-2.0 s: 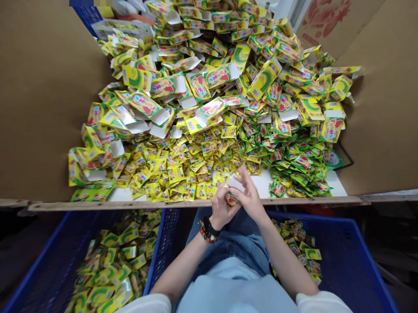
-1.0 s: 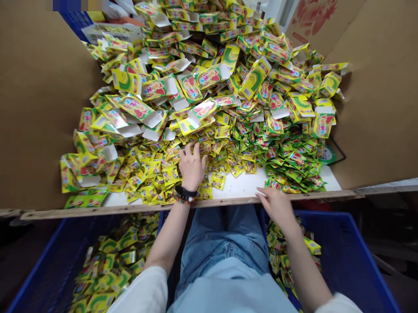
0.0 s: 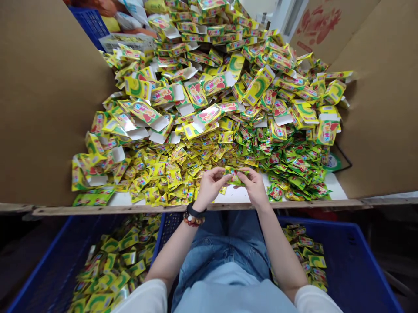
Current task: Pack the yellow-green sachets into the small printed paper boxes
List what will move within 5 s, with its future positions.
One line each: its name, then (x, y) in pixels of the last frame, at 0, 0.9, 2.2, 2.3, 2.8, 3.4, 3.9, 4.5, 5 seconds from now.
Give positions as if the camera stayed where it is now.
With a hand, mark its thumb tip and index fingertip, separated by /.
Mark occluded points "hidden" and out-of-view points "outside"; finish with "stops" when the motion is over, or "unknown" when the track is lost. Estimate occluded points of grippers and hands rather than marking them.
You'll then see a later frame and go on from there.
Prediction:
bunch of yellow and green sachets: (234, 176) (242, 185) hidden hidden hidden hidden hidden hidden hidden
left hand: (232, 172)/(226, 174) (216, 142)/(224, 144) (243, 208)/(239, 190) (240, 205)/(237, 188) (244, 208)/(240, 192) (239, 204)/(238, 190) (236, 176)/(245, 171) (249, 190)/(241, 184) (251, 197)/(245, 189)
right hand: (238, 172)/(236, 171) (245, 181)/(245, 179) (241, 193)/(235, 181) (239, 197)/(231, 186) (238, 196)/(232, 185) (233, 205)/(229, 192) (280, 194)/(275, 184) (271, 195)/(268, 186) (252, 191)/(256, 187)

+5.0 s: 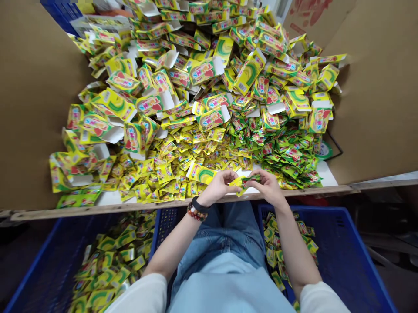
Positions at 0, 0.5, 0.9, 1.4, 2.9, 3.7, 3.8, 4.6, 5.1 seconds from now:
small printed yellow paper box: (202, 174) (202, 174) (209, 177) (229, 181) (229, 190) (232, 195) (231, 193) hidden hidden
bunch of yellow and green sachets: (240, 183) (241, 188) (251, 180) (261, 181) hidden hidden hidden hidden hidden
bunch of yellow and green sachets: hidden hidden hidden hidden hidden hidden hidden (229, 179) (248, 178)
left hand: (244, 189)/(237, 182) (233, 182)/(239, 183) (201, 177)/(195, 177) (244, 196)/(244, 184) (237, 196)/(227, 177) (237, 199)/(232, 183) (243, 204)/(232, 180) (228, 178)/(226, 172) (226, 152)/(226, 148)
right hand: (244, 183)/(248, 179) (238, 188)/(240, 180) (248, 182)/(253, 174) (260, 180)/(266, 177) (229, 186)/(226, 177) (228, 195)/(222, 186) (236, 203)/(230, 192) (237, 181)/(238, 180) (249, 177)/(250, 175)

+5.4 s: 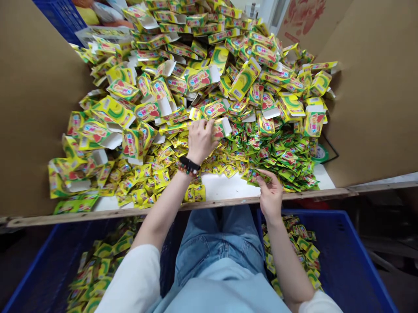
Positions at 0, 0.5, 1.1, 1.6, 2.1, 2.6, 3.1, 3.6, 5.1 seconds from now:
bunch of yellow and green sachets: (255, 177) (243, 186) hidden hidden hidden hidden hidden hidden hidden
small printed yellow paper box: (217, 130) (234, 192) (231, 199) (234, 198) (262, 212) hidden hidden hidden hidden
bunch of yellow and green sachets: hidden hidden hidden hidden hidden (242, 170) (238, 189) (238, 182) hidden
left hand: (218, 141)/(216, 123) (236, 196)/(235, 179) (241, 206)/(231, 190) (241, 204)/(232, 184) (242, 202)/(238, 183) (243, 175)/(243, 172) (237, 183)/(242, 185) (238, 187)/(238, 170) (235, 197)/(230, 179)
right hand: (258, 176)/(257, 171) (246, 181)/(239, 177) (234, 193)/(240, 174) (234, 191)/(231, 183) (259, 205)/(254, 197) (262, 174)/(257, 172) (244, 187)/(236, 185) (239, 181)/(236, 175) (238, 179)/(234, 170)

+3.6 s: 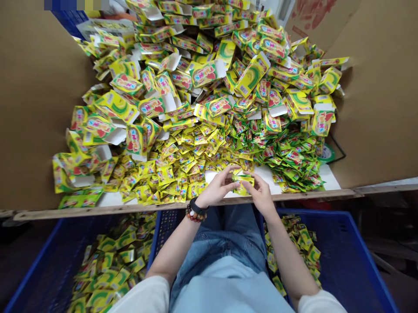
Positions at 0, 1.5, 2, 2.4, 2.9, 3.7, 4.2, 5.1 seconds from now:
bunch of yellow and green sachets: hidden hidden hidden hidden hidden (219, 145) (247, 171) (258, 169)
small printed yellow paper box: hidden hidden hidden hidden (227, 166) (227, 166) (227, 166) (237, 180)
left hand: (243, 185)/(243, 168) (239, 196)/(234, 177) (241, 199)/(233, 183) (241, 197)/(232, 181) (238, 197)/(232, 181) (220, 147)/(219, 145) (242, 178)/(243, 169) (243, 193)/(242, 170)
right hand: (244, 180)/(241, 173) (243, 178)/(239, 168) (237, 190)/(235, 176) (235, 190)/(230, 181) (275, 207)/(270, 201) (271, 166)/(266, 166) (248, 173)/(246, 167) (259, 173)/(257, 169)

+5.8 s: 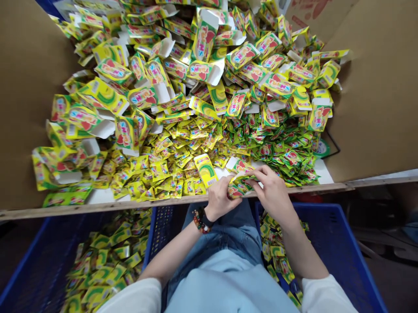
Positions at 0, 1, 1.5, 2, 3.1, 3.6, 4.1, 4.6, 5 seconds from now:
left hand: (237, 194)/(235, 177) (241, 197)/(234, 183) (241, 196)/(232, 176) (241, 197)/(234, 178) (240, 196)/(235, 178) (242, 197)/(236, 179) (241, 199)/(237, 180) (228, 173)/(229, 174) (228, 154)/(229, 154)
right hand: (248, 179)/(242, 177) (238, 186)/(243, 167) (234, 186)/(227, 176) (234, 187)/(227, 179) (232, 192)/(227, 183) (237, 186)/(234, 178) (236, 197)/(230, 185) (249, 161)/(242, 159) (249, 152)/(245, 151)

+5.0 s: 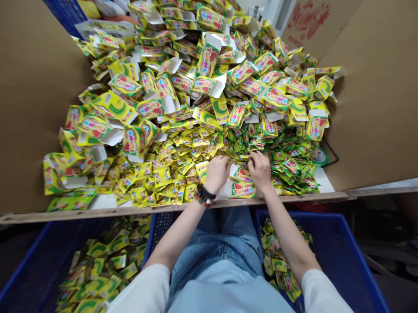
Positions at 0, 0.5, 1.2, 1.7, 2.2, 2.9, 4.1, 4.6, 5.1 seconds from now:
bunch of yellow and green sachets: (242, 158) (243, 161) (247, 178) (261, 184) (269, 177) hidden hidden hidden hidden
small printed yellow paper box: (242, 175) (242, 175) (240, 180) (238, 183) (241, 186) (236, 194) (233, 196) (235, 193) (233, 193)
left hand: (230, 162)/(230, 161) (232, 159)/(234, 158) (241, 182)/(236, 180) (242, 184)/(240, 178) (250, 188)/(240, 177) (241, 195)/(235, 179) (241, 196)/(234, 181) (241, 196)/(232, 178) (239, 197)/(234, 181)
right hand: (250, 160)/(246, 159) (253, 163)/(249, 163) (248, 182)/(248, 179) (261, 184)/(262, 179) (268, 181)/(269, 175) (240, 190)/(229, 188) (237, 190)/(229, 189) (240, 190)/(247, 168) (233, 193)/(230, 183)

